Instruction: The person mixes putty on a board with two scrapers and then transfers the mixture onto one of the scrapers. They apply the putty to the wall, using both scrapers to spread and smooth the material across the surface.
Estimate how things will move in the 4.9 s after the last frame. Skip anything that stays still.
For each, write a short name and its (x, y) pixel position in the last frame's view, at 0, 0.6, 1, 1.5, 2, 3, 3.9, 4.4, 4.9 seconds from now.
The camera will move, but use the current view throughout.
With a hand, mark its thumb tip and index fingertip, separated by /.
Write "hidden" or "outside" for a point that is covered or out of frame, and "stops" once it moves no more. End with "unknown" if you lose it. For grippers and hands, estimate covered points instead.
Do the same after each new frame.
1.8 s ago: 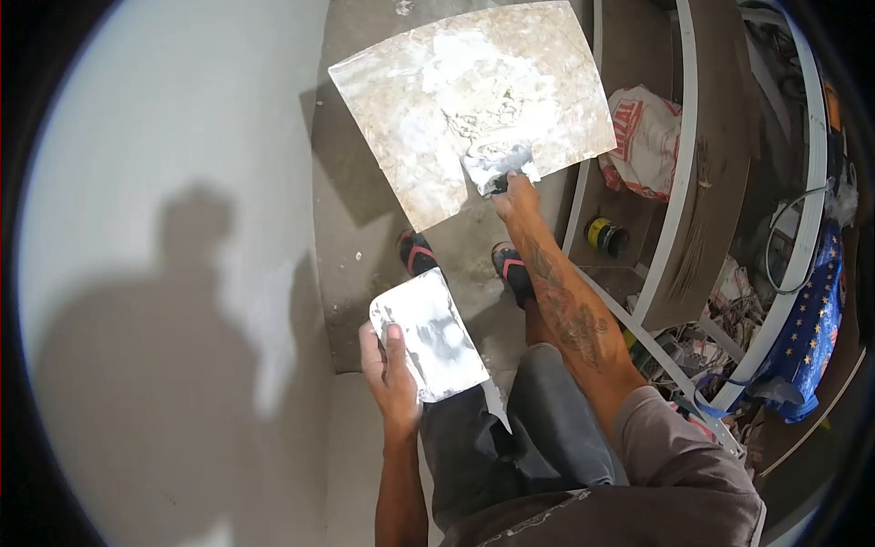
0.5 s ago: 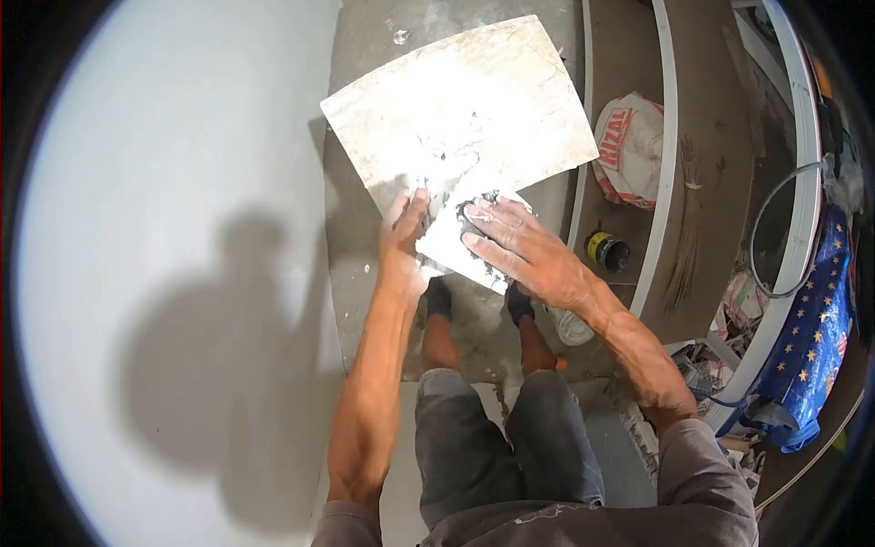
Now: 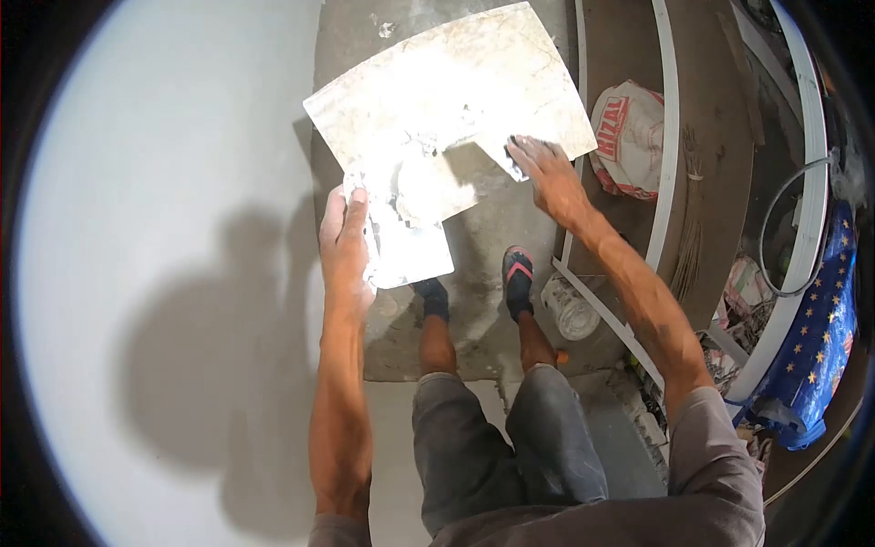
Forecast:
putty-coated scraper with rounded corner: (398, 230) (406, 299) (417, 302) (419, 302) (413, 265) (432, 278) (412, 307) (403, 292) (403, 300)
metal scraper with black grip: (506, 150) (495, 159) (501, 156) (476, 155) (533, 170) (485, 283) (537, 118) (507, 102) (500, 119)
left hand: (361, 193)/(372, 183) (369, 286)/(377, 276) (382, 291)/(389, 279) (384, 292)/(393, 281) (372, 255)/(382, 246) (390, 245)/(402, 219) (374, 292)/(382, 276) (361, 274)/(372, 262) (360, 284)/(369, 268)
right hand: (540, 182)/(510, 146) (518, 168)/(494, 155) (520, 161)/(498, 149) (495, 169)/(478, 155) (554, 203)/(549, 183) (517, 291)/(481, 272) (538, 133)/(546, 129) (515, 123)/(515, 109) (514, 140)/(503, 117)

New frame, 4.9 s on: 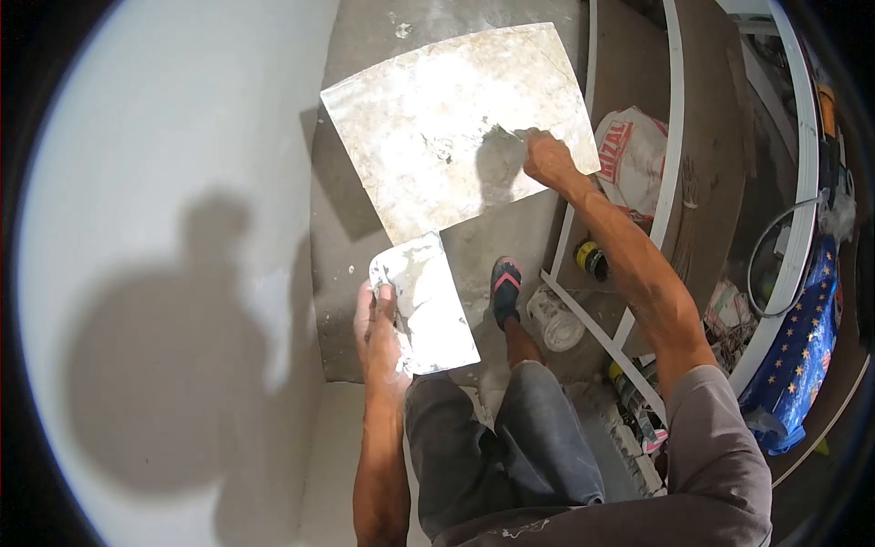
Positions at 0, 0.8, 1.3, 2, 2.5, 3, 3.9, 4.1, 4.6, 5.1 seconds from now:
putty-coated scraper with rounded corner: (424, 305) (432, 318) (438, 322) (431, 318) (418, 315) (446, 285) hidden hidden hidden hidden
metal scraper with black grip: (517, 134) (508, 156) (514, 148) (507, 160) (481, 164) (571, 172) hidden hidden hidden hidden
left hand: (383, 287)/(388, 271) (393, 302)/(399, 285) (402, 306)/(410, 289) (394, 302)/(400, 286) (380, 300)/(382, 281) (396, 272)/(408, 255) unknown
right hand: (529, 156)/(519, 132) (524, 169)/(519, 158) (530, 160)/(519, 145) (510, 162)/(512, 158) (498, 157)/(494, 151) (580, 210)/(573, 191) unknown

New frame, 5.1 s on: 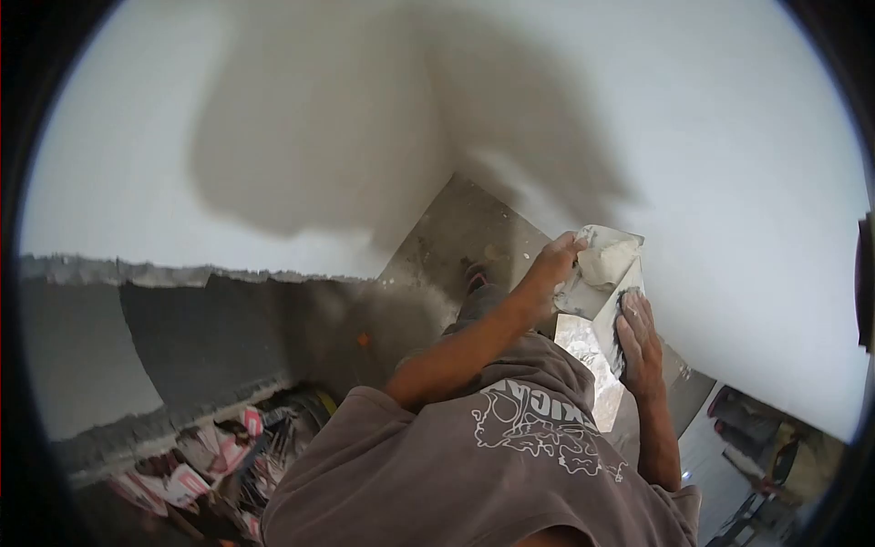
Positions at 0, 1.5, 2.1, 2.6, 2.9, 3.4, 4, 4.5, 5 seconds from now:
putty-coated scraper with rounded corner: (596, 271) (324, 243) (300, 207) (280, 198) (262, 191) (275, 205) (296, 218) (267, 240) (208, 277)
metal scraper with black grip: (618, 321) (428, 181) (397, 198) (266, 216) (249, 214) (272, 225) (271, 206) (295, 164) (329, 144)
left hand: (585, 239)/(595, 244) (295, 235)/(308, 231) (294, 178)/(307, 182) (265, 171)/(279, 172) (244, 174)/(261, 173) (259, 186)/(272, 187) (291, 184)/(303, 187) (253, 208)/(265, 211) (192, 250)/(205, 246)
right hand: (618, 335)/(618, 316) (438, 175)/(435, 176) (393, 201)/(401, 199) (285, 261)/(256, 203) (269, 256)/(239, 210) (282, 255)/(265, 232) (295, 215)/(282, 212) (299, 169)/(304, 175) (327, 144)/(334, 140)

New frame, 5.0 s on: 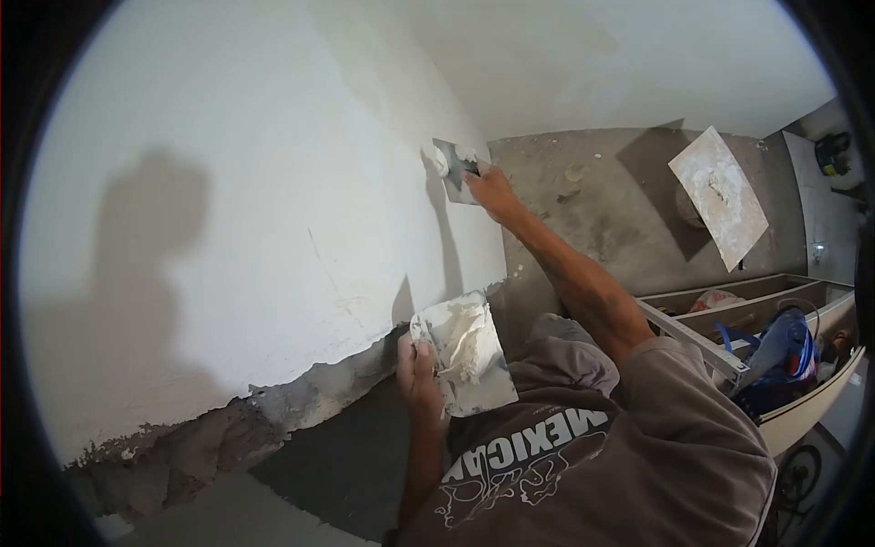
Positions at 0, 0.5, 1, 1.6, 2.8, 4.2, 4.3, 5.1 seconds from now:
putty-coated scraper with rounded corner: (463, 356) (460, 370) (458, 379) (457, 394) (456, 400) (475, 369) (471, 359) (481, 335)
metal scraper with black grip: (461, 172) (437, 160) (424, 175) (413, 264) (438, 165) (535, 352) (535, 385) (536, 400)
left hand: (422, 343)/(431, 330) (422, 358)/(432, 345) (424, 368)/(436, 357) (419, 382)/(429, 367) (416, 392)/(424, 378) (433, 355)/(442, 338) (439, 343)/(448, 327) (444, 321)/(448, 308)
right hand: (463, 173)/(459, 168) (450, 175)/(443, 162) (439, 193)/(430, 172) (436, 300)/(417, 259) (449, 185)/(441, 171) (570, 366)/(544, 354) (569, 393)/(538, 386) (571, 420)/(539, 411)

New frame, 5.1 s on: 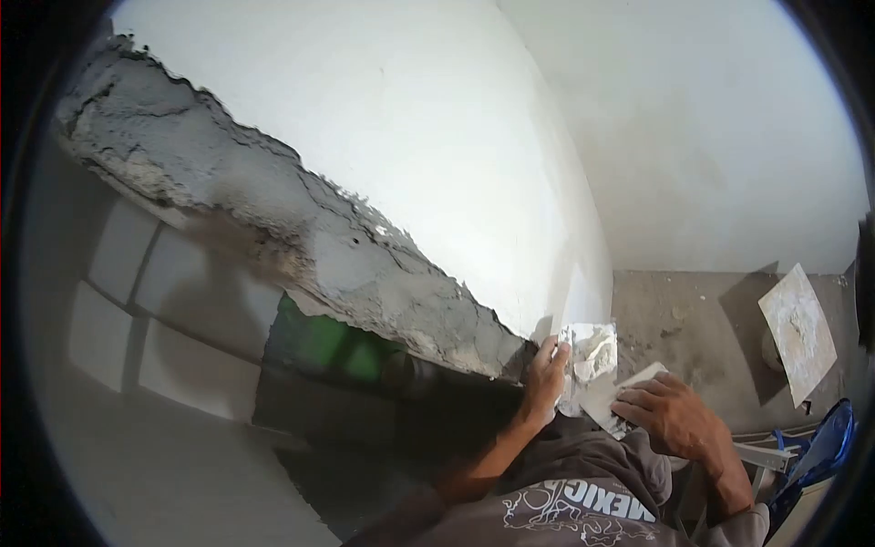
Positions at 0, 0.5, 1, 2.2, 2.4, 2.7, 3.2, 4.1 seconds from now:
putty-coated scraper with rounded corner: (585, 366) (581, 369) (566, 384) (563, 394) (562, 397) stops
metal scraper with black grip: (619, 398) (648, 361) (628, 249) (575, 239) (565, 242) (544, 286) (586, 260) (582, 226)
left hand: (563, 345)/(567, 343) (555, 350)/(561, 345) (543, 366)/(551, 363) (539, 373)/(546, 373) (541, 377)/(550, 376) (540, 384)/(548, 385) stops
right hand: (641, 425)/(620, 406) (674, 377)/(643, 354) (639, 254)/(633, 255) (578, 249)/(577, 243) (569, 257)/(568, 250) (557, 313)/(549, 282) (585, 254)/(586, 259) (584, 234)/(585, 234)

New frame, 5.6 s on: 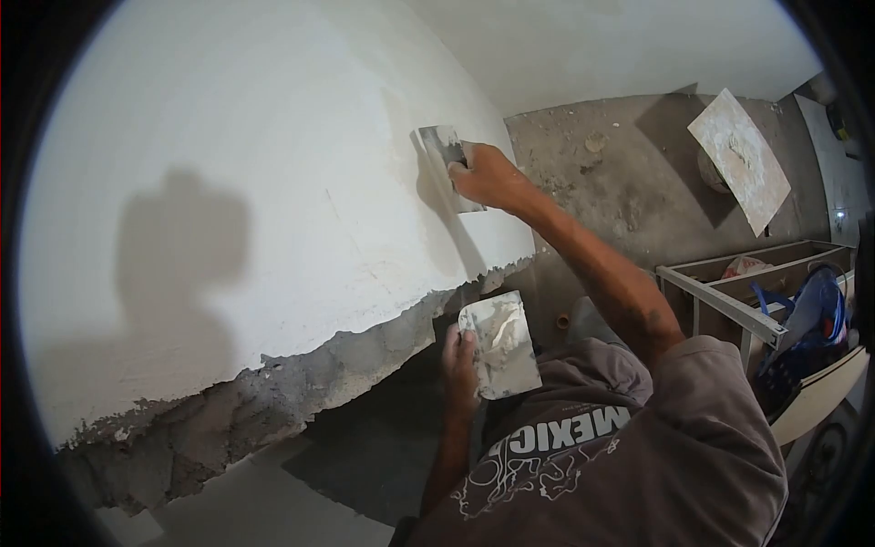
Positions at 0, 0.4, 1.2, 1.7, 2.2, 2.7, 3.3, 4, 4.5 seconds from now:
putty-coated scraper with rounded corner: (499, 345) (500, 344) (504, 333) (507, 320) (505, 327) (520, 336) (523, 315) stops
metal scraper with black grip: (450, 167) (431, 177) (491, 180) (515, 176) (407, 112) (407, 215) (469, 177) (446, 164) (465, 165)
left hand: (468, 332)/(476, 322) (468, 331)/(477, 322) (470, 319)/(480, 311) (471, 302)/(480, 294) (473, 312)/(480, 307) (491, 312)/(490, 302) (500, 297)/(506, 296) (494, 299)/(500, 296) (492, 296)/(498, 299)
right hand: (452, 166)/(460, 171) (446, 192)/(450, 186) (504, 171)/(494, 168) (525, 165)/(518, 167) (424, 124)/(413, 102) (438, 253)/(413, 202) (482, 171)/(480, 170) (452, 154)/(454, 158) (478, 152)/(474, 157)

